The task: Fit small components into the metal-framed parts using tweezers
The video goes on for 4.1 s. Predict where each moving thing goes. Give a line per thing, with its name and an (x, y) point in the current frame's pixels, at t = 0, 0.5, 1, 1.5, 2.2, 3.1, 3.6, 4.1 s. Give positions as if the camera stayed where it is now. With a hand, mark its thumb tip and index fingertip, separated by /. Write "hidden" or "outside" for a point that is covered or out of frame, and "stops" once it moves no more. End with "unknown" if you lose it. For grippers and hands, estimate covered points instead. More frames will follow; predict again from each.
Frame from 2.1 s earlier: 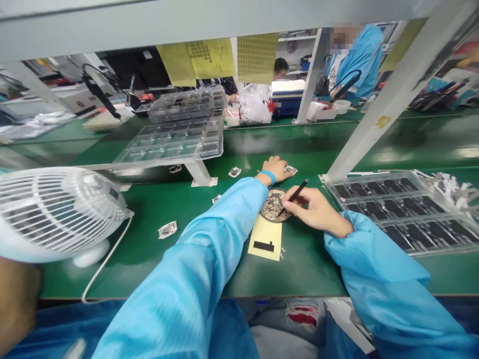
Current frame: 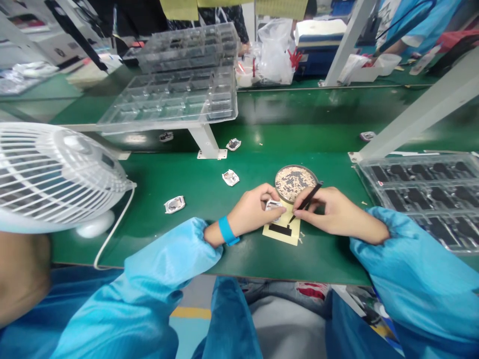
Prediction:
black tweezers: (306, 200) (320, 195) (319, 198) (322, 194) (321, 193) (323, 189) (327, 187) (324, 190)
small white metal-framed part: (274, 207) (276, 209) (276, 208) (277, 205) (276, 199) (274, 193) stops
left hand: (286, 210)/(277, 202) (280, 208)/(278, 200) (281, 205)/(277, 198) (281, 207)/(278, 196) (281, 199)/(275, 192) (281, 196)/(271, 183) stops
right hand: (295, 214)/(294, 210) (303, 205)/(304, 200) (300, 204)/(299, 200) (301, 202)/(299, 197) (303, 200)/(305, 195) (311, 192)/(315, 190) (309, 192)/(313, 187) (305, 196)/(309, 191)

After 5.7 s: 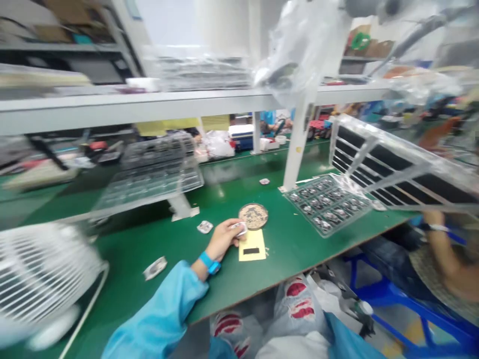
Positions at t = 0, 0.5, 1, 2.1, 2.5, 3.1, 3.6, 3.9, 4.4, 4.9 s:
black tweezers: hidden (278, 239) (154, 248) (307, 189) (258, 207) (258, 209) (258, 208) (255, 214) stops
clear plastic tray with black panels: hidden (231, 191) (149, 187) stops
small circuit board: hidden hidden hidden (297, 192) (245, 215) (245, 220) (248, 219) (245, 223) stops
left hand: (248, 226)/(245, 224) (245, 226)/(244, 227) (195, 216)/(198, 217) (247, 226)/(246, 225) (239, 218)/(240, 224) (235, 221)/(240, 218) (241, 230)/(243, 216) (244, 229)/(243, 216) stops

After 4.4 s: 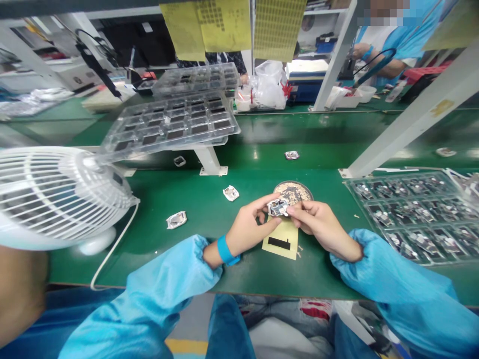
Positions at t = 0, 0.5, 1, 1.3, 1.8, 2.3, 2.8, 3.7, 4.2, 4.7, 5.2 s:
black tweezers: (302, 206) (302, 206) (301, 205) (301, 205) (300, 206) (298, 203) (303, 202) (308, 195) (329, 192) (304, 214) (308, 214)
small white metal-framed part: (278, 207) (278, 207) (279, 208) (279, 208) (280, 209) (283, 211) (282, 214) (270, 189) (256, 176) (240, 160) (240, 160)
small white metal-framed part: (292, 155) (292, 155) (292, 155) (292, 155) (292, 155) (292, 155) (292, 155) (292, 155) (272, 153) (285, 212) (274, 226)
small circuit board: (280, 208) (279, 208) (280, 209) (279, 209) (279, 210) (281, 212) (280, 214) (267, 189) hidden hidden hidden
left hand: (281, 220)/(279, 195) (283, 221)/(279, 196) (280, 218)/(279, 196) (281, 217)/(279, 198) (285, 218)/(285, 201) (284, 217)/(286, 207) (282, 218)/(285, 210) (266, 189)/(269, 182) (272, 157)/(268, 153) (277, 216)/(281, 207) (271, 227)/(282, 221)
right hand: (287, 208)/(294, 221) (286, 209)/(291, 218) (286, 209)/(293, 221) (285, 209)/(293, 222) (281, 213)/(283, 204) (277, 213)/(287, 215) (287, 206)/(287, 207) (296, 197)/(295, 198) (321, 181)/(316, 198) (292, 225)/(295, 222) (293, 223)/(295, 222)

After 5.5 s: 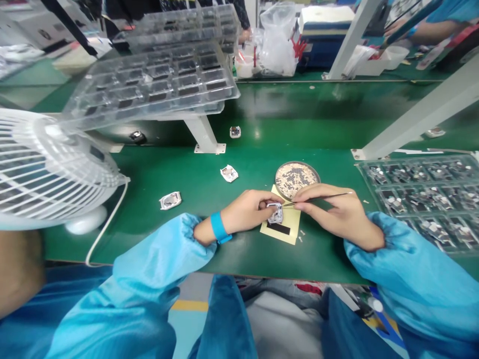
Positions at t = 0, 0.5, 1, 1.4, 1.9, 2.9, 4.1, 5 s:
black tweezers: (318, 198) (313, 201) (313, 200) (313, 199) (306, 198) (391, 169) (299, 187) (301, 185)
small white metal-framed part: (275, 212) (273, 212) (274, 212) (276, 212) (276, 215) (299, 222) (279, 191) (284, 192)
small circuit board: hidden hidden hidden hidden hidden (379, 173) (280, 189) (279, 191)
left hand: (275, 211)/(284, 204) (276, 211)/(284, 204) (273, 212)/(285, 205) (270, 213)/(284, 205) (275, 214)/(285, 207) (288, 210)/(285, 203) (279, 202)/(282, 177) (282, 200)/(283, 175)
right hand: (298, 206)/(296, 204) (294, 209)/(291, 207) (291, 208)/(290, 205) (293, 209)/(293, 206) (296, 207)/(295, 207) (376, 175)/(379, 168) (282, 194)/(286, 201) (285, 193)/(291, 184)

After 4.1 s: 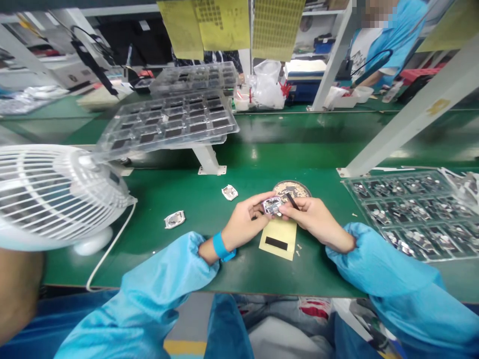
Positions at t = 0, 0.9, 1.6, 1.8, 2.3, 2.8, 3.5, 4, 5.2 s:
black tweezers: (293, 202) (293, 201) (289, 203) (292, 202) (295, 202) (299, 194) (294, 212) (306, 189) (286, 217)
small white metal-framed part: (272, 205) (275, 206) (277, 208) (278, 206) (279, 209) (274, 206) (275, 209) (264, 165) (233, 164)
small white metal-framed part: (229, 192) (229, 192) (229, 192) (229, 192) (229, 192) (229, 192) (229, 192) hidden (257, 213)
small circuit board: (276, 205) (275, 207) (276, 209) (276, 207) (277, 208) (275, 205) (273, 208) (263, 165) hidden
left hand: (276, 217)/(277, 194) (278, 215)/(278, 193) (282, 217)/(284, 199) (279, 212)/(282, 201) (281, 214)/(282, 203) (278, 209)/(278, 200) (276, 213)/(281, 203) (261, 168)/(263, 162) (268, 229)/(267, 206)
right hand: (278, 209)/(282, 216) (281, 209)/(285, 200) (276, 211)/(275, 205) (276, 209)/(278, 206) (275, 208)/(282, 210) (287, 193)/(287, 205) (283, 213)/(279, 208) (298, 191)/(294, 189) (274, 225)/(276, 224)

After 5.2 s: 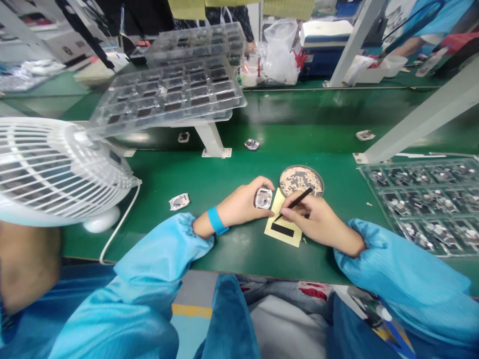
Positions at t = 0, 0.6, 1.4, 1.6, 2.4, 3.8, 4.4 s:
black tweezers: (294, 203) (333, 194) (311, 200) (311, 201) (334, 194) (295, 194) (298, 190)
small white metal-framed part: (263, 198) (269, 200) (270, 204) (270, 204) (269, 199) (270, 192) (271, 192)
left hand: (274, 214)/(274, 191) (284, 208)/(279, 195) (273, 204)/(279, 196) (274, 202)/(279, 194) (277, 204)/(273, 188) (267, 193)/(275, 182) (274, 199)/(278, 182)
right hand: (282, 211)/(283, 210) (312, 197)/(314, 195) (295, 205)/(291, 202) (294, 206)/(291, 201) (336, 183)/(327, 202) (281, 203)/(281, 202) (284, 196)/(291, 201)

